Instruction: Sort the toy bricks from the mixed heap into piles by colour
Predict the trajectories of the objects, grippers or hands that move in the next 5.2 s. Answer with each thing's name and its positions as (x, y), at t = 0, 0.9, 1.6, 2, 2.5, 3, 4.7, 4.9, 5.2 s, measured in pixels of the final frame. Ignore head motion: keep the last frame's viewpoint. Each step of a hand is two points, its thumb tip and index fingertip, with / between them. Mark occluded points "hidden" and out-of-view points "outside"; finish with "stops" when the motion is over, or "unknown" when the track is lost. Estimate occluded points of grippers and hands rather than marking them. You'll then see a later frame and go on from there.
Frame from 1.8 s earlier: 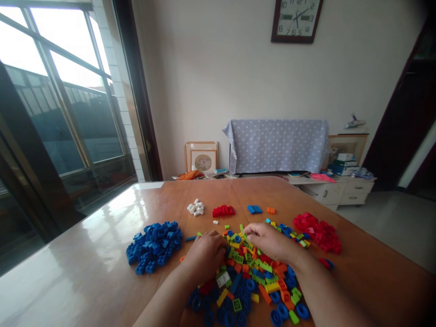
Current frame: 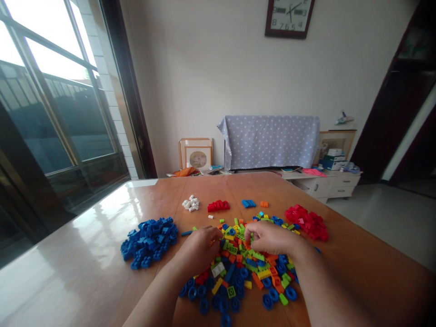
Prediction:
small orange brick: hidden (219, 225) (215, 221) (216, 222) (220, 225) (220, 228) (263, 195) (265, 197) (267, 201)
left hand: (217, 242)/(223, 243) (224, 231)/(225, 232) (221, 227)/(219, 227) (225, 225)/(223, 225) (228, 228)/(224, 229) (228, 230)/(223, 230) (215, 222)/(213, 222) stops
right hand: (258, 247)/(249, 243) (228, 233)/(227, 234) (233, 246)/(232, 247) (229, 224)/(230, 228) (227, 230)/(229, 231) (226, 235)/(227, 233) (259, 192)/(264, 197) unknown

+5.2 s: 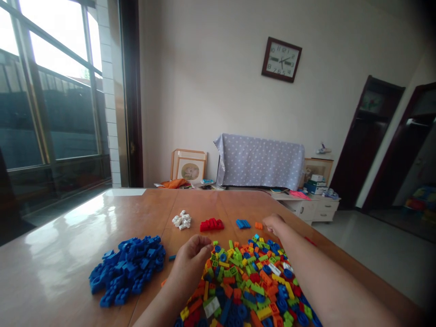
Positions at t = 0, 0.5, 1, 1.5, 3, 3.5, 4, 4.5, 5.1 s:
left hand: (215, 245)/(213, 247) (216, 246)/(214, 247) (216, 246)/(213, 247) (214, 246)/(213, 247) (212, 246)/(211, 247) (213, 247)/(212, 251) (216, 265)/(220, 258) (219, 283)/(228, 271) (217, 276)/(222, 275)

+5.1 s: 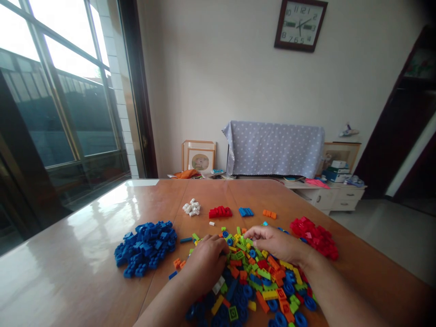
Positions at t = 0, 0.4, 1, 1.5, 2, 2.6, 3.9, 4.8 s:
left hand: (222, 259)/(228, 258) (233, 259)/(235, 253) (231, 262)/(237, 265) (231, 262)/(237, 264) (229, 257)/(235, 262) (230, 256)/(234, 261) (240, 262)/(241, 266) (228, 245)/(220, 242)
right hand: (256, 245)/(247, 241) (253, 246)/(249, 244) (247, 241)/(245, 241) (248, 249)/(247, 249) (251, 249)/(254, 249) (253, 252)/(252, 249) (252, 251)/(252, 249) (253, 244)/(253, 243)

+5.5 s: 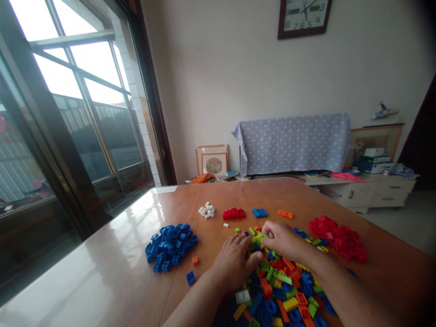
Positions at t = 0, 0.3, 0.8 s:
left hand: (263, 255)/(256, 238) (239, 223)/(241, 225) (247, 218)/(243, 229)
right hand: (265, 240)/(266, 238) (265, 229)/(267, 229) (270, 224)/(271, 225)

